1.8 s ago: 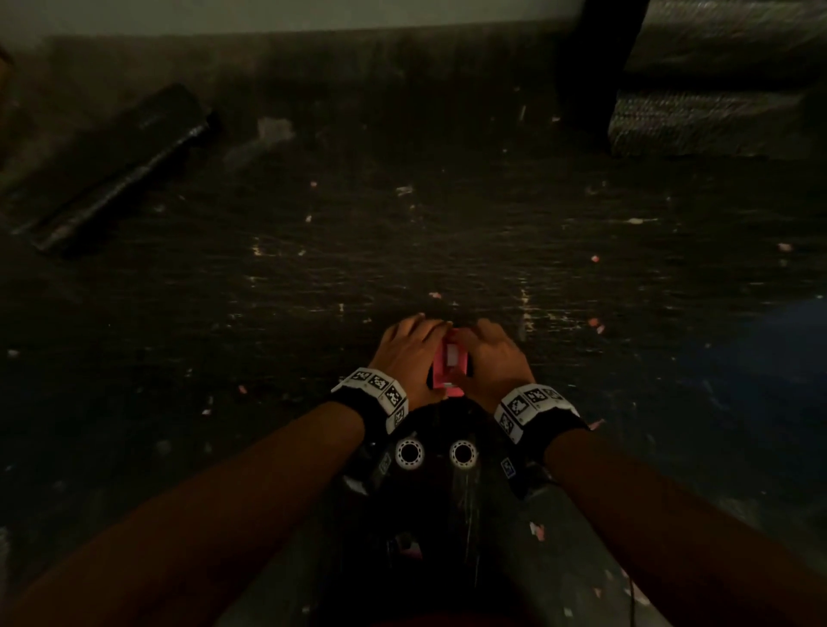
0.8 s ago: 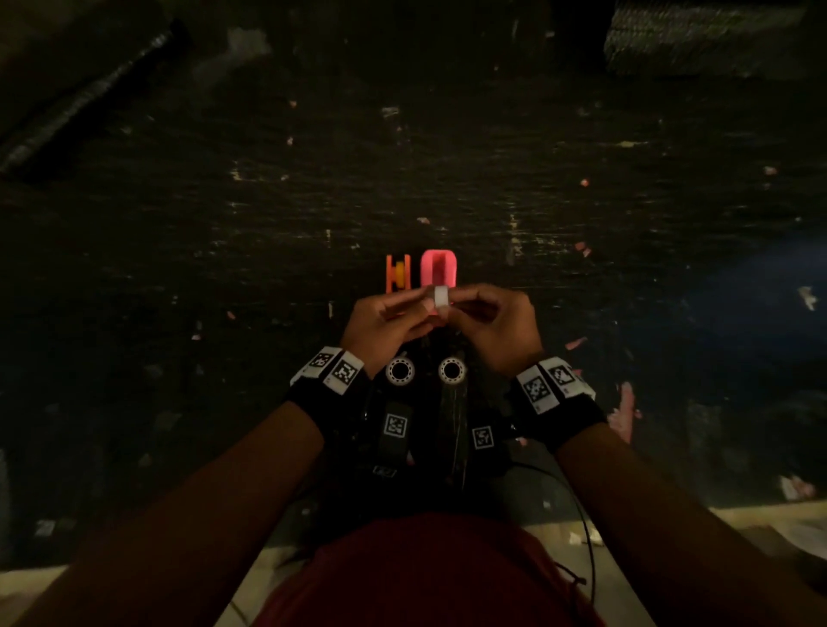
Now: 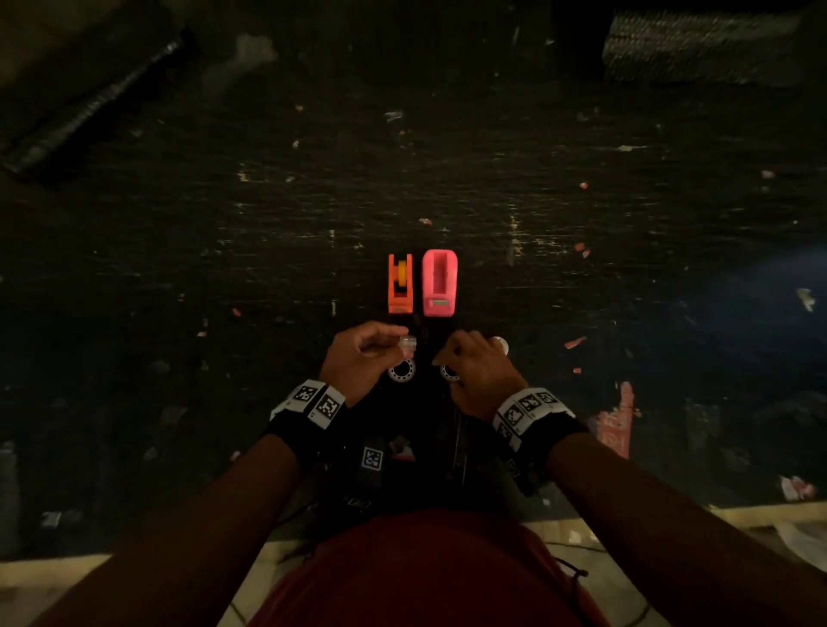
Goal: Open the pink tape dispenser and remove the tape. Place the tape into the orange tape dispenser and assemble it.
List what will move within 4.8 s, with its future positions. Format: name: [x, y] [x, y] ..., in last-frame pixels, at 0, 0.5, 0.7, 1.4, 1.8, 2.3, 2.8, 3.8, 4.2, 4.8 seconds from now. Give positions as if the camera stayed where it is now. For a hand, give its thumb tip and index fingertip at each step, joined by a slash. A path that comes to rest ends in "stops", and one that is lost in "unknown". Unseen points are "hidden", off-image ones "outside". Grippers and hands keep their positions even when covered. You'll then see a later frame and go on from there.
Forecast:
white tape roll: [450, 371] [445, 314] [446, 311] [437, 323] [437, 316] [454, 291] [444, 266] [440, 272] stops
small clear tape spool: [408, 345] [411, 340] [416, 328] [436, 323] [436, 316] [454, 291] hidden hidden hidden hidden
left hand: [404, 353]/[407, 333] [406, 351]/[409, 327] [409, 338]/[411, 314] [433, 330]/[430, 297] [429, 325]/[432, 300] [425, 308]/[423, 271] [442, 310]/[439, 248] [445, 310]/[434, 247] [447, 311]/[440, 251] [441, 312]/[445, 254]
right hand: [451, 391]/[434, 361] [449, 316]/[442, 296] [457, 305]/[445, 295] [449, 318]/[433, 302] [443, 312]/[437, 305] [454, 285]/[461, 282] [439, 257]/[446, 261] [442, 277]/[441, 257] [444, 279]/[442, 278] [444, 294]/[444, 272]

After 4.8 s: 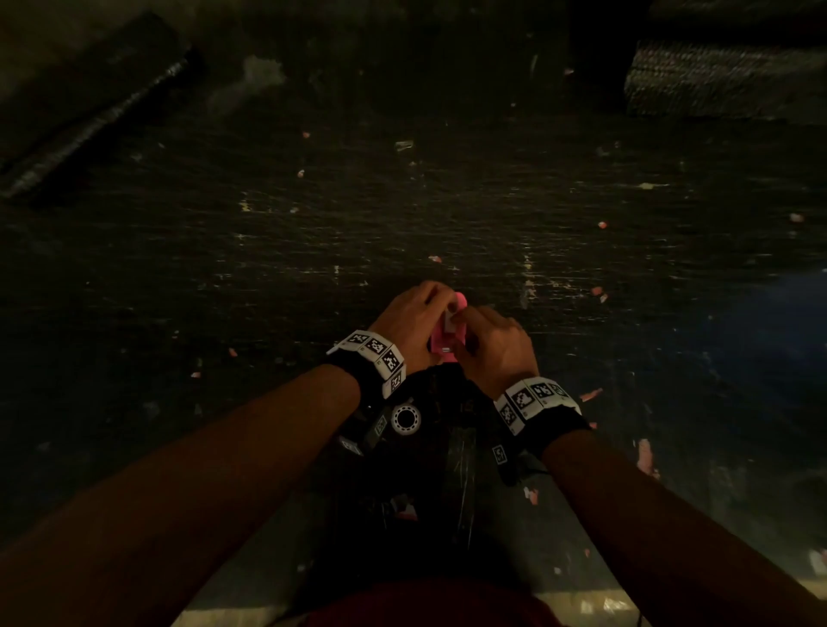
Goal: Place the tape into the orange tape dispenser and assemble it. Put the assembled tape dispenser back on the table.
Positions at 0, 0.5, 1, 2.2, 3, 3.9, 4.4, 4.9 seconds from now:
white tape roll: [406, 419] [406, 419] [406, 419] [406, 419] [406, 419] [406, 419] [406, 416] [412, 372]
orange tape dispenser body: [416, 334] [416, 334] [416, 334] [416, 334] [423, 338] [439, 355] [465, 391] [431, 389]
orange dispenser side cover: [399, 327] [399, 327] [399, 327] [399, 327] [319, 373] [309, 403] stops
yellow tape roll: [411, 320] [411, 320] [411, 320] [411, 320] [417, 321] [358, 446] [358, 453] [358, 464]
left hand: [450, 362]/[455, 299] [453, 361]/[457, 297] [445, 364]/[450, 317] [401, 368]/[404, 296] [334, 413]/[331, 333] [365, 466]/[371, 428] [421, 428]/[400, 399] [408, 401]/[402, 358]
right hand: [454, 344]/[454, 319] [456, 331]/[459, 325] [459, 369]/[460, 375] [459, 346]/[464, 324] [422, 357]/[421, 293] [442, 375]/[446, 311] [465, 406]/[469, 339] [435, 406]/[433, 335]

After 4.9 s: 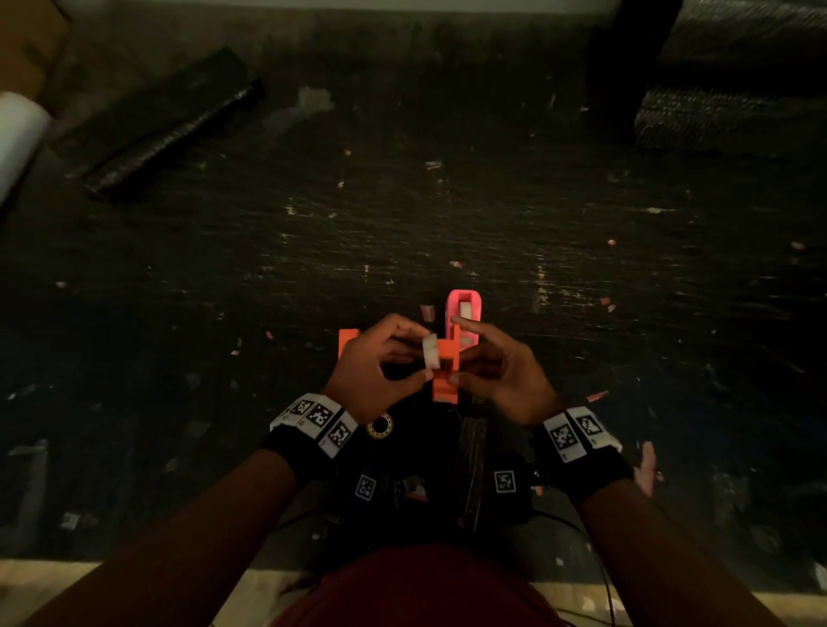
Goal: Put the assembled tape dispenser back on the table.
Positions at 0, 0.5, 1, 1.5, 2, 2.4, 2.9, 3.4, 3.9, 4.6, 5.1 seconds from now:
white tape roll: [432, 352] [433, 342] [437, 344] [461, 341] [475, 344] [476, 348] [446, 330] [441, 325] stops
orange tape dispenser body: [450, 362] [438, 360] [442, 361] [465, 360] [477, 363] [478, 365] [450, 349] [445, 345] stops
orange dispenser side cover: [346, 343] [346, 343] [359, 348] [421, 352] [429, 345] [402, 349] [402, 325] [416, 334] [424, 330] stops
left hand: [427, 376]/[425, 337] [387, 352]/[392, 302] [362, 366]/[364, 321] [404, 361]/[406, 333] [449, 360]/[418, 315] [408, 356]/[413, 323] [414, 327]/[418, 293] [429, 331]/[435, 295] [437, 316]/[442, 289] [427, 351]/[432, 282] [425, 353]/[433, 290]
right hand: [451, 383]/[453, 318] [438, 378]/[438, 312] [443, 378]/[443, 313] [464, 375]/[470, 313] [475, 378]/[483, 316] [477, 380]/[483, 320] [449, 365]/[455, 301] [442, 362]/[449, 293] [444, 356]/[453, 291] [447, 356]/[454, 292] [445, 360]/[449, 296]

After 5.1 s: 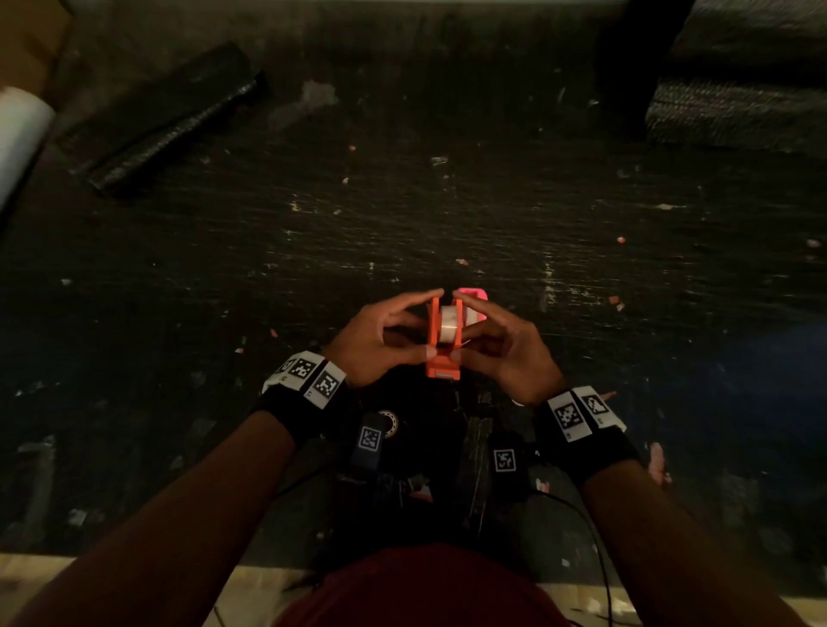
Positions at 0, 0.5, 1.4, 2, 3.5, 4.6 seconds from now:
white tape roll: [516, 395] [516, 395] hidden hidden hidden [367, 329]
white tape roll: [448, 323] [437, 316] [423, 318] [425, 319] [423, 319] hidden
orange tape dispenser body: [451, 343] [439, 333] [425, 332] [425, 332] [427, 331] hidden
orange dispenser side cover: [433, 336] [423, 328] [413, 330] [413, 330] [413, 327] hidden
yellow tape roll: [389, 423] [389, 423] [389, 423] [389, 423] [389, 423] [339, 333]
left hand: [431, 354]/[440, 290] [421, 379]/[424, 285] [413, 366]/[423, 297] [412, 368]/[426, 305] [404, 382]/[412, 292] [345, 349]/[340, 312]
right hand: [451, 361]/[456, 296] [442, 351]/[440, 296] [430, 338]/[432, 295] [430, 341]/[441, 300] [474, 386]/[475, 381] [372, 339]/[374, 317]

